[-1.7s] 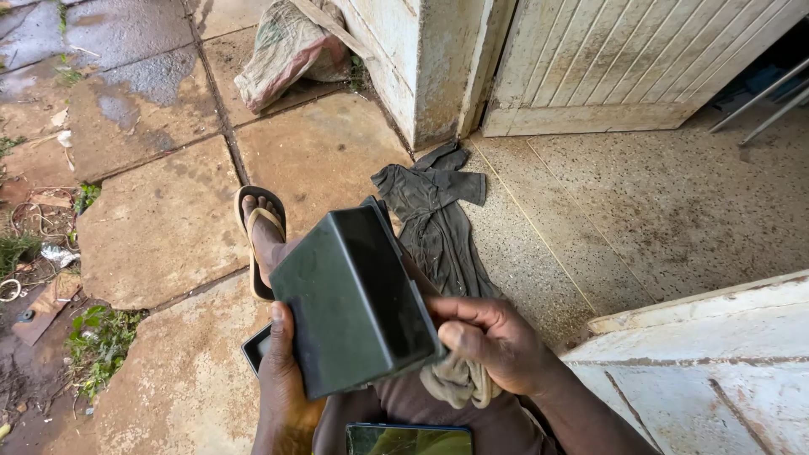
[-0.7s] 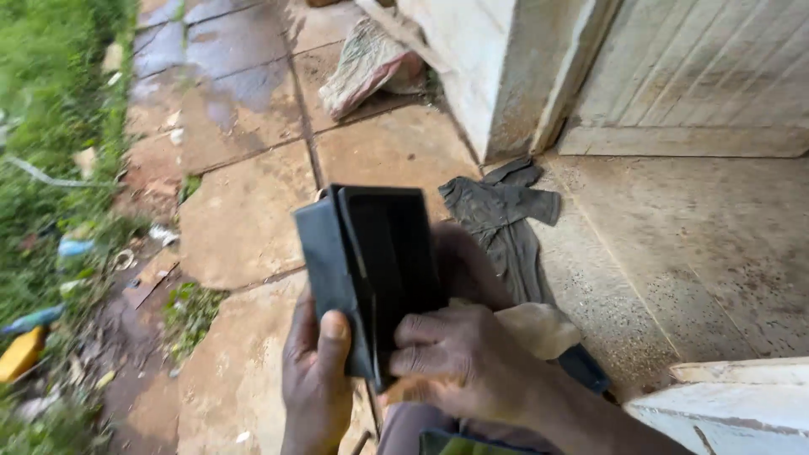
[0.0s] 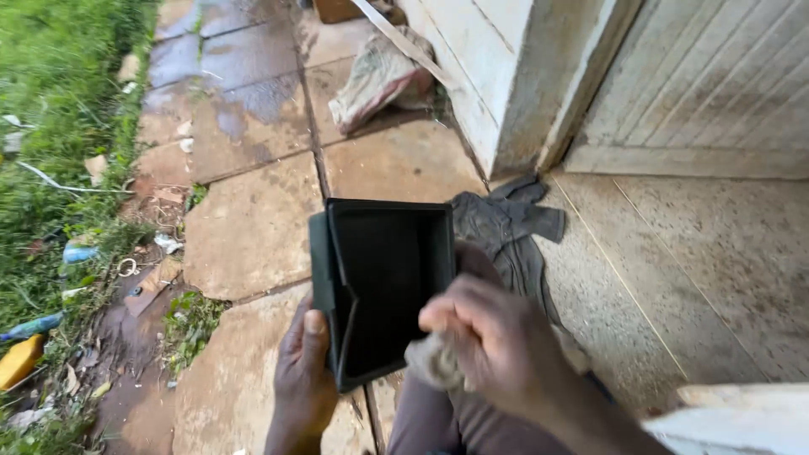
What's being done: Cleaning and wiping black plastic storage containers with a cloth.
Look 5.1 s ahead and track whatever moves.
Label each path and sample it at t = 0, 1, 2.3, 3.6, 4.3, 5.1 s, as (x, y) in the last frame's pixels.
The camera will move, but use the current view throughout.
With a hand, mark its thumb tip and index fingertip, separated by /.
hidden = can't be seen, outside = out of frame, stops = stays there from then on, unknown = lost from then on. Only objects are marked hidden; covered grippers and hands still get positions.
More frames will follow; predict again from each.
black square plastic container: (326, 284) (400, 265) (396, 266) (380, 256) (374, 251) (414, 253)
black plastic container with notched rim: (389, 288) (456, 247) (436, 279) (377, 314) (373, 315) (399, 328)
beige wiping cloth: (436, 360) (497, 349) (514, 334) (456, 310) (455, 320) (507, 354)
left hand: (313, 314)/(337, 284) (398, 320)/(345, 239) (364, 297)/(353, 260) (307, 275)/(295, 253) (323, 278)/(301, 291) (334, 271)/(324, 288)
right hand: (431, 327)/(435, 326) (417, 305)/(416, 310) (366, 348)/(375, 348) (451, 269)/(458, 265) (441, 275)/(443, 260) (466, 299)/(453, 218)

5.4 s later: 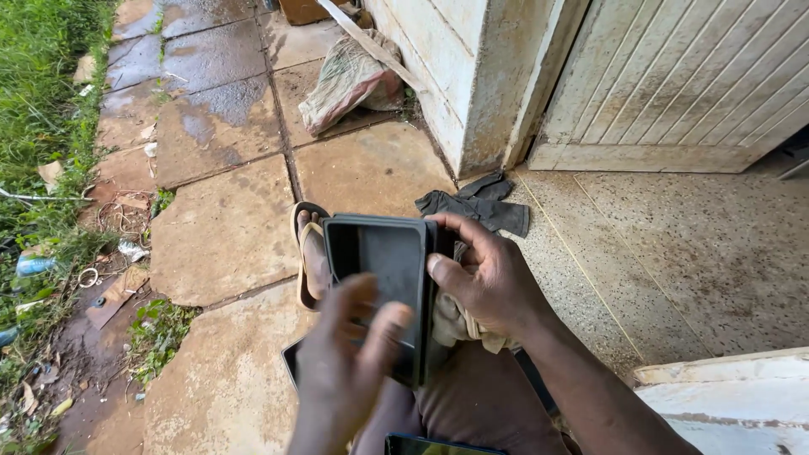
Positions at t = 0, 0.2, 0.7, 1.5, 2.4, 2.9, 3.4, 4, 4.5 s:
black square plastic container: (423, 291) (422, 262) (402, 292) (396, 269) (429, 304) (474, 328) (467, 341) (457, 321) (441, 278)
black plastic container with notched rim: (375, 284) (374, 276) (355, 265) (351, 288) (370, 302) (410, 331) (414, 346) (427, 156) (266, 236)
beige wiping cloth: (463, 318) (452, 324) (450, 311) hidden (467, 347) (508, 342) (495, 361) (517, 341) (530, 330)
left hand: (388, 299)/(355, 267) (429, 328)/(421, 300) (383, 309)/(391, 292) (392, 351)/(397, 341) (392, 364)/(379, 346) (449, 428)/(465, 405) (417, 271)/(396, 254) (347, 181)/(314, 162) (288, 281)/(279, 284)
right hand: (433, 264)/(425, 224) (432, 264)/(427, 225) (415, 333)/(423, 223) (401, 372)/(381, 301) (430, 393)/(426, 319) (477, 281)/(454, 245) (472, 285)/(455, 244) (506, 256)/(495, 248) (521, 258)/(524, 265)

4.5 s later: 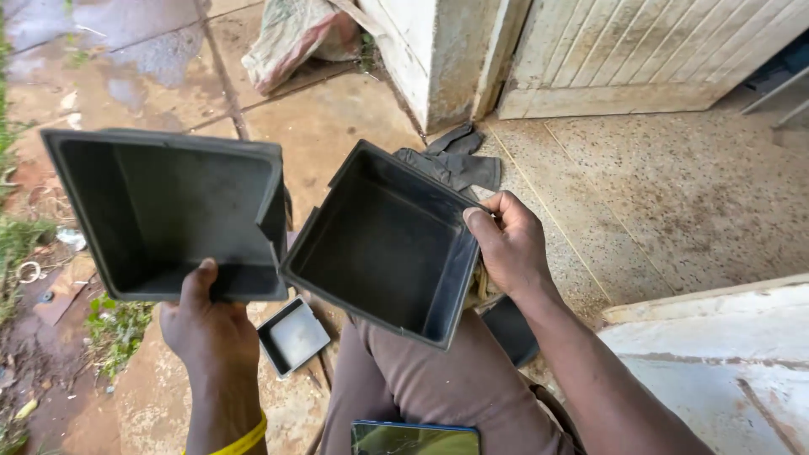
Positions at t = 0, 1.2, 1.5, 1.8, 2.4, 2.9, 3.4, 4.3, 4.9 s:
black square plastic container: (386, 243) (554, 178) (467, 163) (350, 188) (280, 207) (289, 267) (359, 284) (337, 288) (333, 292)
black plastic container with notched rim: (171, 215) (376, 263) (373, 299) (373, 299) (443, 261) (558, 273) (544, 291) stops
beige wiping cloth: (480, 288) (589, 319) (581, 256) (487, 261) (540, 320) (557, 322) (555, 259) (418, 306) (398, 276)
left hand: (208, 263)/(199, 267) (321, 273)/(292, 276) (311, 268)/(291, 228) (268, 274)/(312, 236) (193, 304)/(232, 224) (218, 301)/(247, 256) (279, 288)/(320, 286) (348, 263)/(267, 213) (389, 277)/(302, 218)
right hand: (468, 214)/(472, 222) (661, 190)/(667, 200) (618, 155)/(619, 170) (517, 150)/(524, 169) (489, 254)/(498, 255) (577, 285)/(585, 300) (586, 219)/(568, 229) (417, 301)/(412, 269) (396, 244)/(392, 234)

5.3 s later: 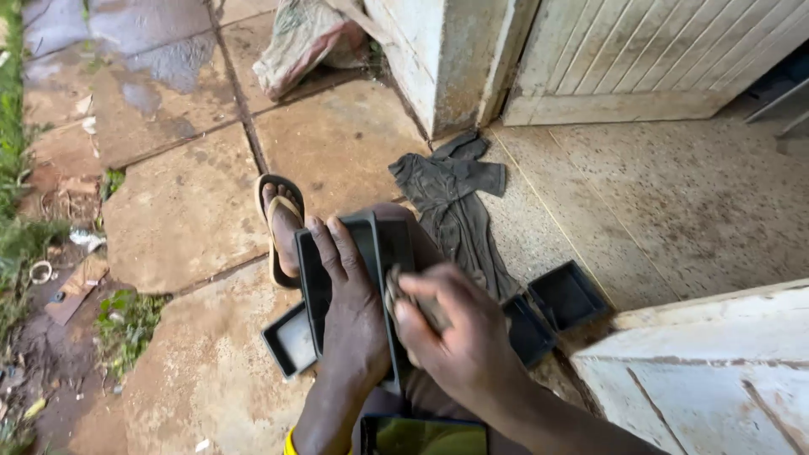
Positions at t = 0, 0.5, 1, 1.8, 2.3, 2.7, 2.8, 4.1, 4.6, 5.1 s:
black square plastic container: (367, 291) (367, 289) (369, 288) (370, 298) (335, 275) (335, 276) (324, 276) (332, 284) (348, 301) (349, 302)
beige wiping cloth: (411, 303) (437, 309) (418, 291) (495, 300) (409, 312) (452, 321) (468, 320) (460, 283) (473, 279) (373, 221)
left hand: (401, 276)/(321, 219) (401, 280)/(310, 225) (402, 273)/(316, 225) (397, 276)/(325, 223) (358, 253)/(338, 205) (330, 316)/(304, 255) (315, 326)/(293, 268) (310, 326)/(364, 315) (338, 322)/(339, 359) (323, 359)/(351, 328)
right hand: (403, 310)/(406, 285) (394, 346)/(395, 327) (409, 310)/(415, 291) (375, 260)/(376, 245) (387, 313)/(386, 301) (448, 308)/(431, 300) (466, 297)/(449, 298) (339, 284)/(339, 279) (330, 208)/(339, 203) (381, 222)/(379, 214)

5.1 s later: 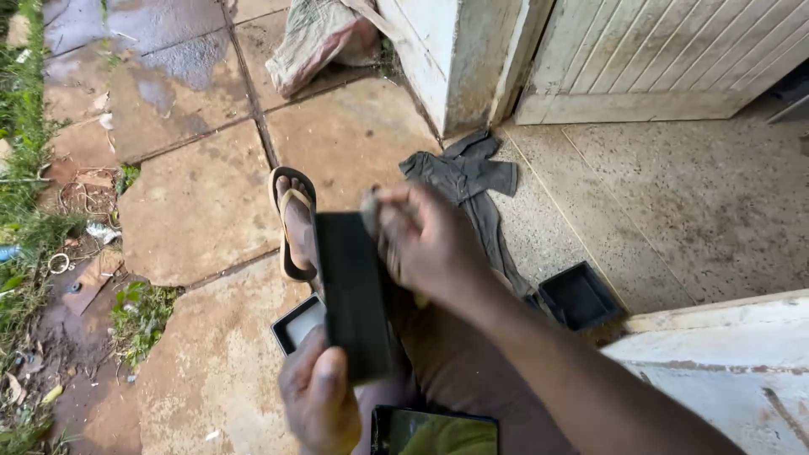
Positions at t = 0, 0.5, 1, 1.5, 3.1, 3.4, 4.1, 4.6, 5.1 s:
black square plastic container: (354, 297) (401, 275) (402, 268) (397, 264) (395, 277) (383, 280) (388, 265) (380, 273) (371, 265)
beige wiping cloth: (377, 217) (447, 212) (404, 316) (458, 220) (487, 283) (488, 298) (512, 298) (499, 303) (451, 281)
left hand: (328, 351)/(356, 322) (324, 311)/(352, 273) (323, 280)/(347, 270) (328, 280)/(353, 271) (362, 325)/(349, 291) (325, 311)/(348, 299) (326, 323)/(369, 309) (316, 285)/(321, 270) (337, 277)/(343, 262)
right hand: (385, 219)/(383, 211) (433, 217)/(439, 189) (402, 360)/(390, 331) (348, 279)/(338, 265) (487, 265)/(474, 256) (487, 285)/(474, 274) (493, 243)/(476, 236) (472, 264)/(457, 253) (461, 263)/(466, 260)

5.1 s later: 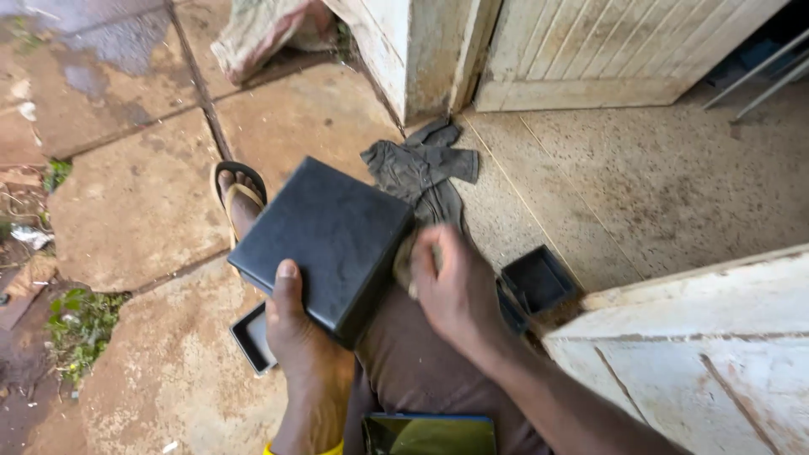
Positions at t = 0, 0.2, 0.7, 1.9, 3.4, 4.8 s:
black square plastic container: (324, 249) (321, 246) (332, 251) (333, 266) (338, 241) (326, 261)
beige wiping cloth: (407, 263) (404, 262) (433, 249) (432, 253) (353, 290) (469, 268)
left hand: (285, 264)/(293, 247) (283, 268)/(295, 251) (279, 269)/(293, 256) (284, 274)/(297, 264) (266, 267)/(308, 250) (247, 277)/(288, 258)
right hand: (417, 244)/(422, 241) (406, 251)/(413, 249) (423, 217)/(421, 211) (426, 257)/(436, 237) (353, 305)/(355, 288) (466, 215)/(451, 206)

